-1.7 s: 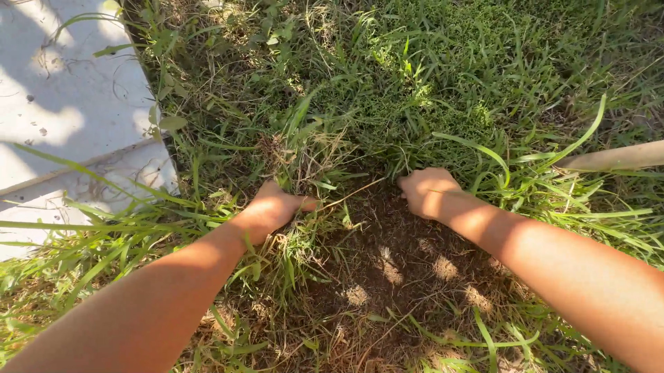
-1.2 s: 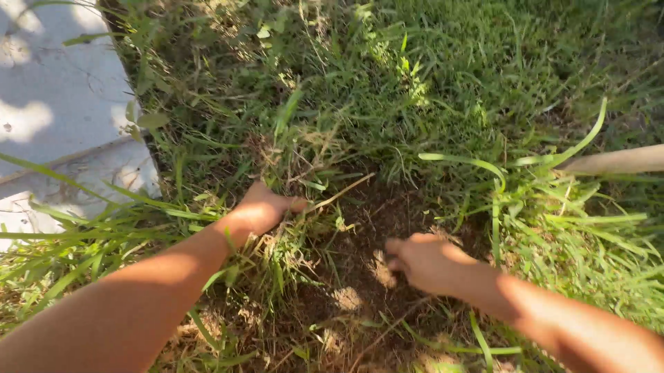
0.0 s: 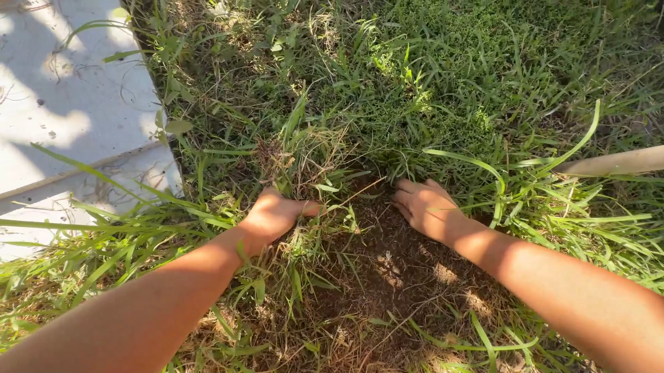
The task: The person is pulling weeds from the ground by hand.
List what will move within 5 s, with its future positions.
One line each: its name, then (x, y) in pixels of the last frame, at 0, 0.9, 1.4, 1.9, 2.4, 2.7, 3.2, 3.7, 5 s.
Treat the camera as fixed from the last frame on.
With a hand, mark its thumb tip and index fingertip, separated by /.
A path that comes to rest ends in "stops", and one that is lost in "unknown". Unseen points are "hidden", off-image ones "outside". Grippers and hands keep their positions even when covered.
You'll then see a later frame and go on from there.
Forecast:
left hand: (317, 205)/(294, 207) (312, 214)/(295, 217) (310, 208)/(301, 217) stops
right hand: (402, 207)/(394, 197) (447, 216)/(435, 209) (431, 209)/(424, 206) (406, 216)/(417, 187) (409, 210)/(414, 186) (411, 204)/(415, 181) (418, 202)/(413, 187) (430, 216)/(411, 191) (427, 205)/(422, 200)

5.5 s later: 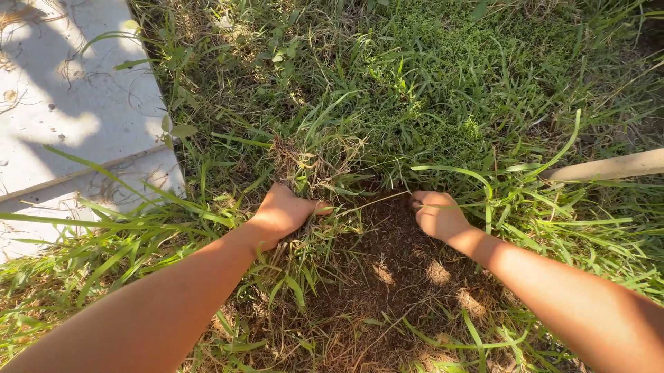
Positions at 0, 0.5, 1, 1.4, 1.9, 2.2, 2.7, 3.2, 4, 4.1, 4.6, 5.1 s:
bundle of weeds: (309, 207) (314, 208) (312, 206) (316, 206) (342, 222) (338, 219) (289, 218) (293, 225) (302, 222) stops
left hand: (331, 207)/(309, 218) (334, 207)/(310, 218) (334, 203)/(314, 218) (341, 207)/(314, 215) (362, 220)/(359, 227) (349, 215)/(345, 228) (308, 220)/(298, 229) (313, 224)/(295, 234) (322, 221)/(296, 229) (322, 221)/(297, 230) (321, 216)/(299, 228) (323, 214)/(302, 222)
right hand: (426, 214)/(414, 197) (424, 196)/(414, 191) (440, 202)/(436, 197) (394, 274)/(389, 281) (380, 199)/(366, 213) (378, 201)/(369, 218) (457, 247)/(454, 237) (435, 226)/(439, 206) (438, 211)/(434, 207) (438, 210)/(433, 205) (443, 214)/(429, 207) (427, 212)/(426, 212)

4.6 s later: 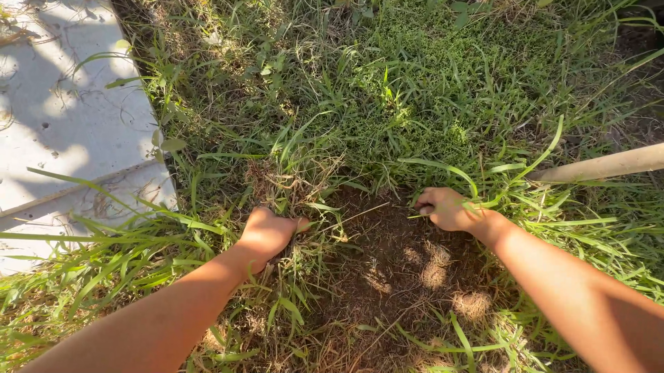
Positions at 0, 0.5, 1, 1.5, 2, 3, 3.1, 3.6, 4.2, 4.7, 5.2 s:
bundle of weeds: (288, 224) (292, 223) (293, 221) (290, 221) (289, 221) (291, 221) (292, 220) (296, 216) (294, 216) (295, 212) (281, 216)
left hand: (308, 221)/(287, 235) (310, 219)/(291, 228) (311, 218)/(296, 230) (309, 217)/(290, 228) (308, 219)/(285, 231) (311, 218)/(292, 234) (311, 217)/(295, 232) (314, 212)/(294, 224) (313, 212)/(290, 227) (313, 207)/(295, 228) (304, 210)/(283, 221)
right hand: (429, 214)/(416, 208) (414, 213)/(414, 212) (443, 199)/(441, 205) (455, 247)/(453, 242) (446, 220)/(445, 207) (435, 210)/(447, 203) (432, 213)/(441, 208) (444, 209)/(446, 197) (424, 214)/(425, 205) (397, 268)/(395, 270) (405, 239)/(397, 237)

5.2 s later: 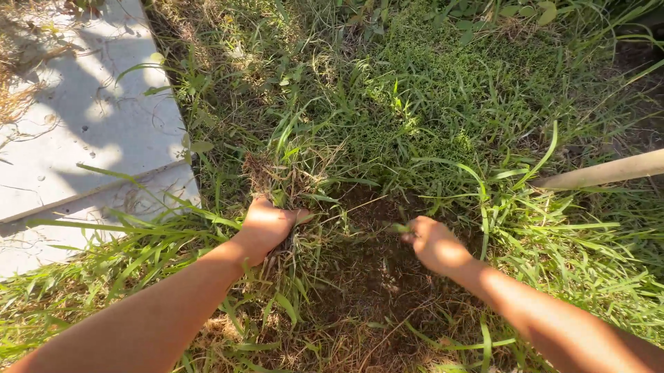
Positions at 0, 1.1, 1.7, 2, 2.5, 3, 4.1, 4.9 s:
bundle of weeds: (287, 217) (292, 214) (294, 212) (293, 212) (295, 208) (298, 213) (240, 222) (246, 216)
left hand: (309, 211)/(289, 222) (310, 209)/(288, 214) (313, 208)/(298, 224) (312, 208)/(298, 224) (313, 204)/(298, 223) (316, 206)/(301, 224) (239, 227)/(244, 227) (249, 216)/(261, 209)
right hand: (407, 240)/(399, 239) (383, 197)/(393, 170) (382, 198)/(378, 171) (387, 198)/(380, 174) (392, 197)/(385, 175) (453, 196)/(440, 199) (431, 225)/(428, 212) (413, 203)/(422, 194)

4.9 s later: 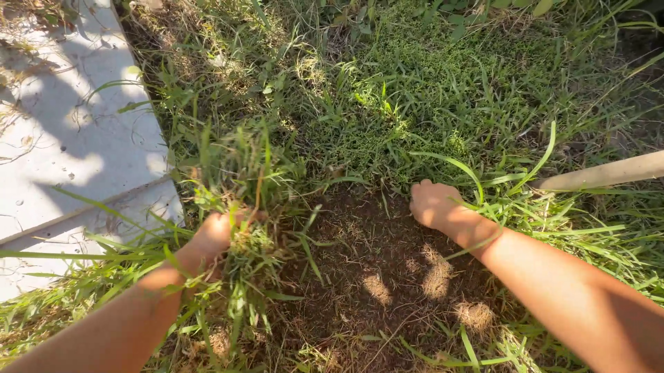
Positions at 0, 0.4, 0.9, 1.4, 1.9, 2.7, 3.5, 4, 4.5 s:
bundle of weeds: (244, 223) (253, 224) (275, 229) (285, 219) (281, 214) (288, 215) (320, 209) (334, 168) outside
left hand: (246, 222)/(259, 215) (254, 214)/(271, 218) (273, 220)/(288, 225) (301, 210)/(288, 219) (295, 205)/(294, 219) (305, 211)/(284, 224) (328, 206)/(322, 211) (349, 166)/(350, 164) outside
right hand: (414, 206)/(423, 196) (421, 203)/(420, 204) (435, 213)/(423, 207) (430, 206)/(426, 207) (391, 233)/(384, 229) (350, 184)/(353, 195) (364, 187)/(353, 199) (366, 117)/(337, 143) outside

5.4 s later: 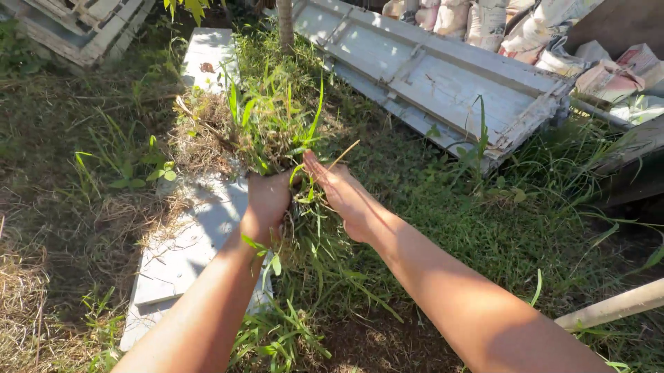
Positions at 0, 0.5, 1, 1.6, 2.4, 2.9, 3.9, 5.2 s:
bundle of weeds: (296, 184) (309, 242) (309, 266) (316, 290) (363, 321) (365, 327) (359, 321) (295, 203)
left hand: (299, 168)/(295, 165) (315, 233)/(317, 229) (314, 254)/(316, 259) (326, 290)/(319, 285) (352, 338)/(331, 329) (347, 343)/(333, 336) (346, 339)/(329, 332) (257, 198)/(290, 195)
right hand: (310, 160)/(304, 165) (335, 240)/(322, 231) (338, 272)/(331, 256) (451, 278)/(453, 281) (464, 287)/(464, 287) (461, 277)/(460, 278) (458, 279)/(459, 282) (541, 135)/(524, 151)

